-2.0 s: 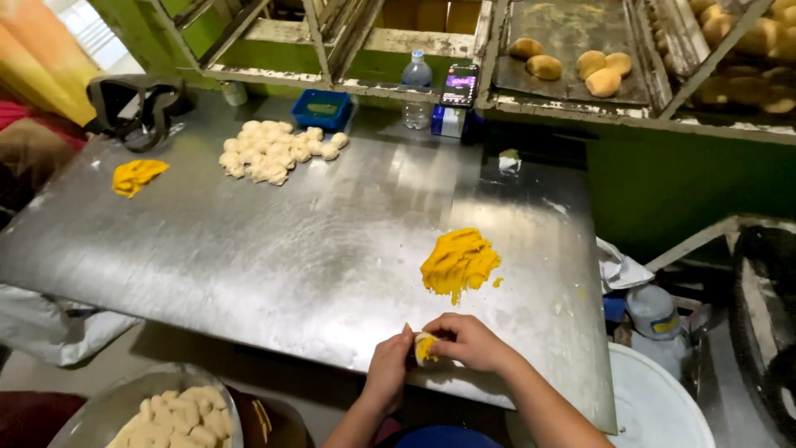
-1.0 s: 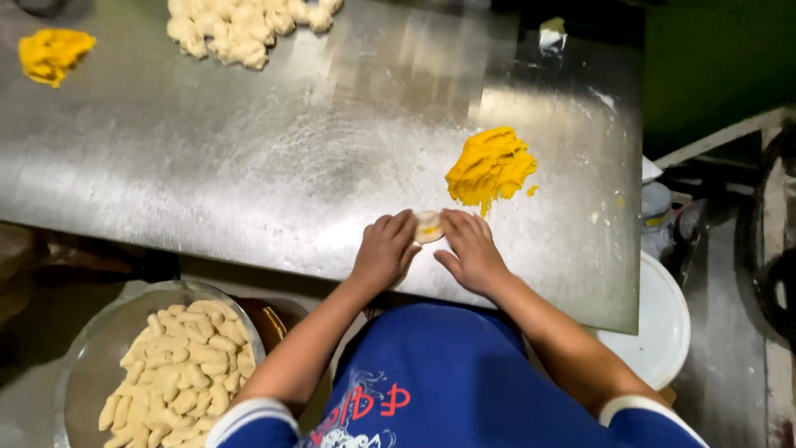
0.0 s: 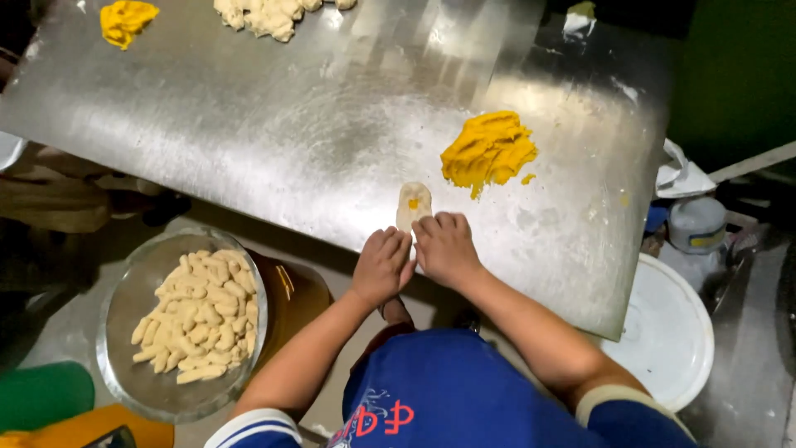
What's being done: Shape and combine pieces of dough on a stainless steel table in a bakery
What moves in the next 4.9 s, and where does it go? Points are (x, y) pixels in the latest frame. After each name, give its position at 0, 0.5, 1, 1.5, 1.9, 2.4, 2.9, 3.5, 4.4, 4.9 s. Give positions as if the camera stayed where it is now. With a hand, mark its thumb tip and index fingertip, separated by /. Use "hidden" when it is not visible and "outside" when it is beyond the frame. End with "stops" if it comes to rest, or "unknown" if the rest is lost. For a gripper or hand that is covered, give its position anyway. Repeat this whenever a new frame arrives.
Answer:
pale dough piece: (413, 209) (419, 211) (422, 214) (404, 238) (390, 256) hidden hidden hidden (168, 329) (168, 329)
pale dough piece: hidden hidden hidden hidden hidden hidden outside (435, 173) (381, 213) (377, 206)
pale dough piece: outside outside outside outside outside outside outside (397, 81) stops
pinch of yellow filling: hidden hidden hidden hidden (518, 148) (536, 126) (543, 161) (432, 169) (402, 202) (388, 218)
left hand: (415, 260)/(411, 236) (409, 196)/(407, 203) (410, 211)/(404, 204) (437, 198)/(419, 175) (390, 254)/(395, 255) (285, 190)/(261, 174) outside (418, 166)/(431, 156) (375, 236)/(377, 207) (385, 239)/(392, 226)
right hand: (415, 247)/(415, 228) (408, 203)/(419, 194) (412, 213)/(425, 202) (448, 230)/(458, 221) (510, 151)/(521, 142) (541, 124)/(548, 128) (546, 161)/(557, 148) (439, 173)/(443, 172) (396, 236)/(409, 207) (385, 241)/(388, 219)

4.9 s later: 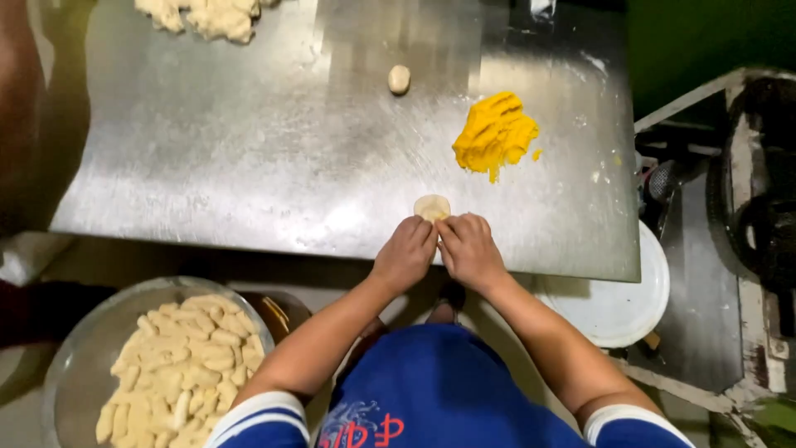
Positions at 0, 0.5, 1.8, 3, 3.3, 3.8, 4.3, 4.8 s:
pale dough piece: (432, 209) (413, 218) (432, 229) (171, 376) stops
pale dough piece: (398, 80) (398, 80) (398, 80) (398, 80) (406, 77) (424, 110) (484, 202) (441, 199)
pinch of yellow filling: hidden hidden hidden (532, 84) (507, 126) (552, 154) (480, 191) (441, 188)
left hand: (436, 242)/(438, 227) (441, 266)/(438, 247) (442, 247)/(431, 219) (350, 138)/(332, 128) (413, 80)/(402, 77) (423, 122)/(422, 106) (485, 195)/(484, 186) (437, 190)/(436, 159)
right hand: (436, 243)/(435, 221) (445, 266)/(439, 247) (434, 244)/(446, 213) (534, 80)/(541, 59) (508, 118)/(506, 101) (557, 153)/(553, 134) (483, 194)/(489, 191) (448, 192)/(443, 181)

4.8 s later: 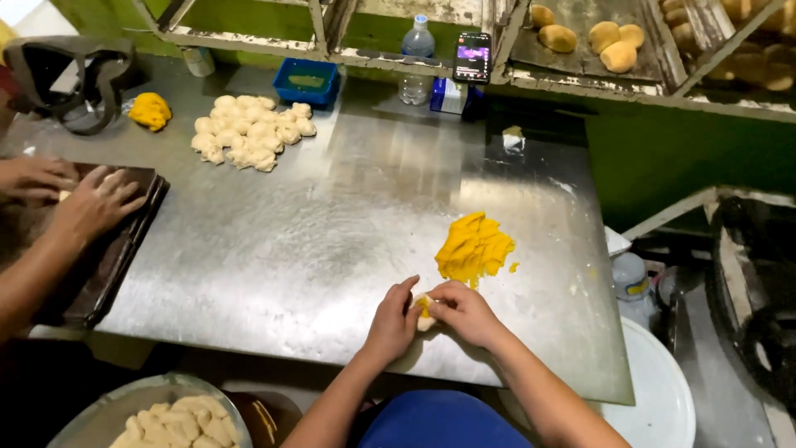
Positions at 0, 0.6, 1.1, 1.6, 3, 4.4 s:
pale dough piece: (424, 315) (405, 290) (410, 286) (404, 300) (423, 335) hidden
left hand: (418, 307)/(418, 279) (394, 306)/(387, 281) (422, 321)/(416, 303) (412, 361)/(406, 354) (423, 344)/(413, 332) (394, 250)/(401, 248)
right hand: (430, 309)/(426, 297) (429, 311)/(420, 292) (420, 324)/(416, 299) (415, 347)/(416, 333) (468, 251)/(478, 232) (495, 257)/(493, 245)

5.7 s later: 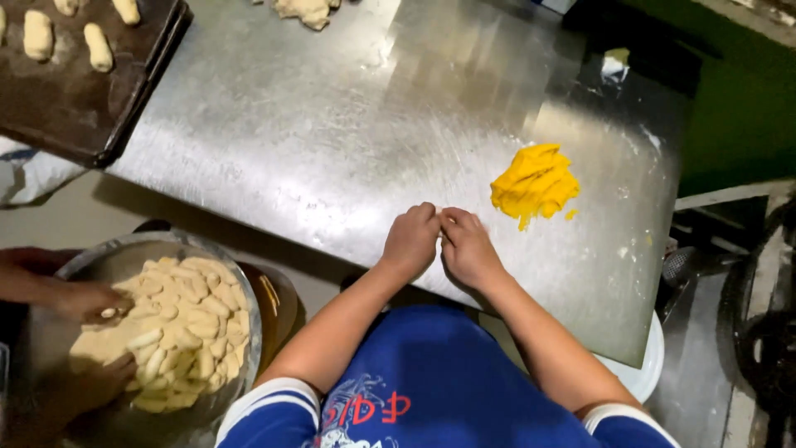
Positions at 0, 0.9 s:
left hand: (436, 229)/(432, 232) (463, 270)/(450, 247)
right hand: (446, 237)/(438, 221) (469, 273)/(460, 254)

